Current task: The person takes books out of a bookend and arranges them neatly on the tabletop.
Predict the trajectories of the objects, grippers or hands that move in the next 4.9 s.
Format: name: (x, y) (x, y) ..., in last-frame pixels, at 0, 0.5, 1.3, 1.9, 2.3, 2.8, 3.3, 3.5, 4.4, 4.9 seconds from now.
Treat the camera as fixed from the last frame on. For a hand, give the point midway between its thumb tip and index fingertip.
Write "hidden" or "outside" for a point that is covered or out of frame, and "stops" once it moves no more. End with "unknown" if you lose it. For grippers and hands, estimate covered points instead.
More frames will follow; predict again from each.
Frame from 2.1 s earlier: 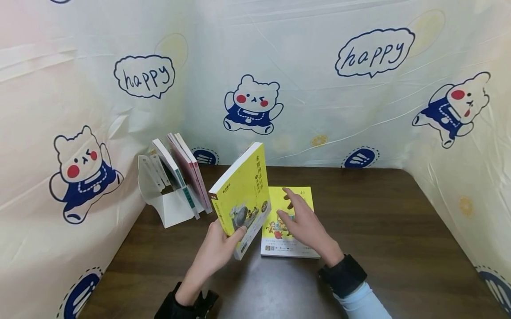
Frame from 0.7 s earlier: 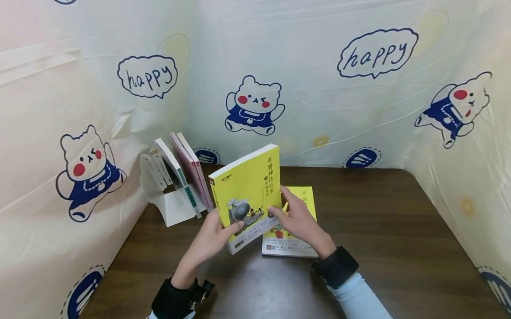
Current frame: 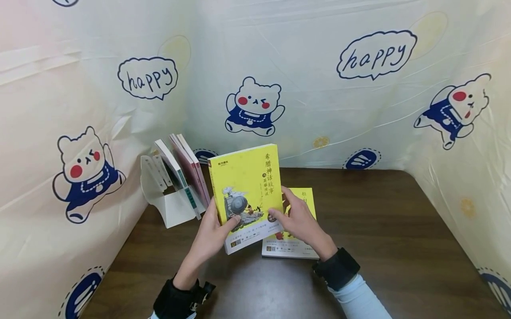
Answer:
yellow book with gray boulder illustration: (248, 198) (247, 197) (253, 198) (260, 200) (264, 202) (268, 204) (274, 207) (276, 208) (285, 214) (288, 216)
left hand: (230, 204) (227, 204) (230, 201) (231, 200) (235, 199) (235, 199) (240, 202) (244, 203) (259, 212) (261, 213)
right hand: (263, 200) (265, 198) (269, 198) (274, 201) (276, 203) (280, 207) (285, 210) (286, 211) (295, 217) (298, 219)

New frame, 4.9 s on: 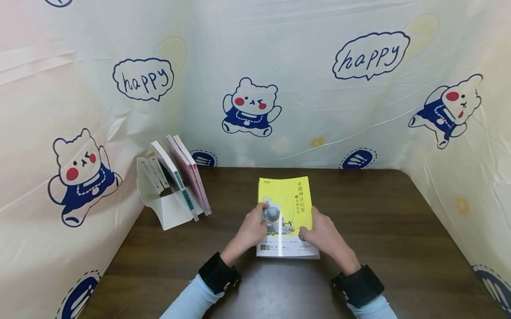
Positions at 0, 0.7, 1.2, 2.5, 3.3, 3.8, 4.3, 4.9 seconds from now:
left hand: (259, 213) (262, 218) (262, 217) (262, 213) (262, 213) (262, 215) (262, 218) (231, 203)

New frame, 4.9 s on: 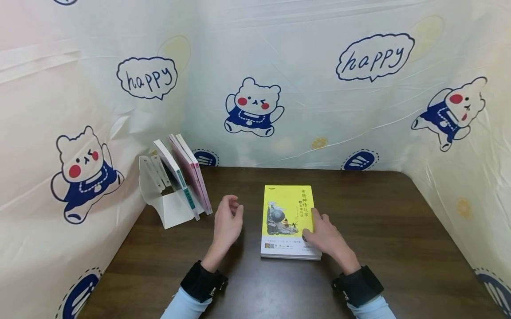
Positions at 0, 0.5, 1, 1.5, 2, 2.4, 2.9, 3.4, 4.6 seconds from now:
left hand: (233, 202) (197, 199) (180, 198) (178, 190) (175, 186) (176, 188) (177, 187) (173, 190) (168, 193)

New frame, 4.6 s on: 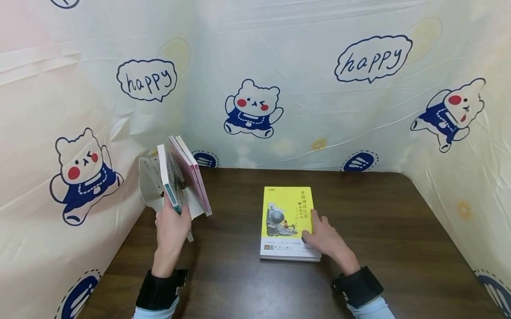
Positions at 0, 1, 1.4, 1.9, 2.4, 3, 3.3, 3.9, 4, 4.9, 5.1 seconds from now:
white and teal JINGDIAN book: (172, 190) (171, 191) (170, 191) (171, 192) (173, 194) (181, 196) (185, 194) (200, 194) (203, 194) (222, 194) (228, 194)
left hand: (167, 194) (166, 200) (166, 201) (167, 204) (169, 207) (177, 210) (181, 209) (195, 209) (198, 209) (215, 211) (219, 210)

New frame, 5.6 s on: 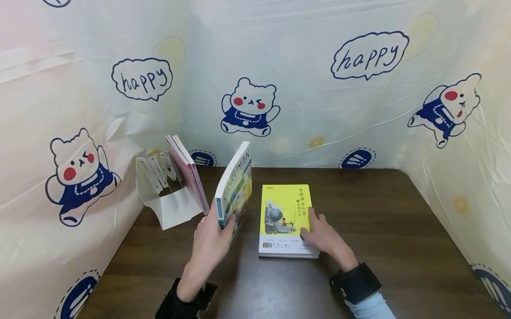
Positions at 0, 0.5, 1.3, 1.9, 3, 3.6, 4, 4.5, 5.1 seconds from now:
white and teal JINGDIAN book: (236, 191) (242, 193) (250, 196) (258, 198) (259, 199) (262, 201) (264, 202) (268, 202) (271, 203)
left hand: (223, 206) (229, 205) (237, 206) (243, 204) (244, 205) (245, 200) (244, 198) (242, 197) (238, 199)
right hand: (299, 220) (300, 219) (287, 208) (275, 197) (276, 196) (280, 199) (281, 201) (285, 203) (288, 203)

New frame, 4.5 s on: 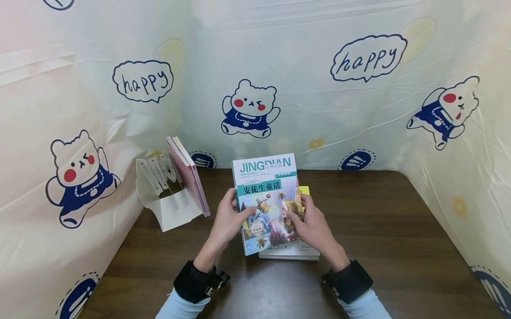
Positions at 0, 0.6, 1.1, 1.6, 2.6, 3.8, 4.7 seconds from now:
white and teal JINGDIAN book: (268, 204) (271, 205) (273, 206) (279, 209) (285, 213) (287, 217) (287, 218)
left hand: (243, 199) (239, 200) (239, 200) (245, 201) (256, 210) (261, 213) (262, 213)
right hand: (285, 204) (289, 205) (288, 206) (293, 209) (298, 214) (301, 218) (300, 221)

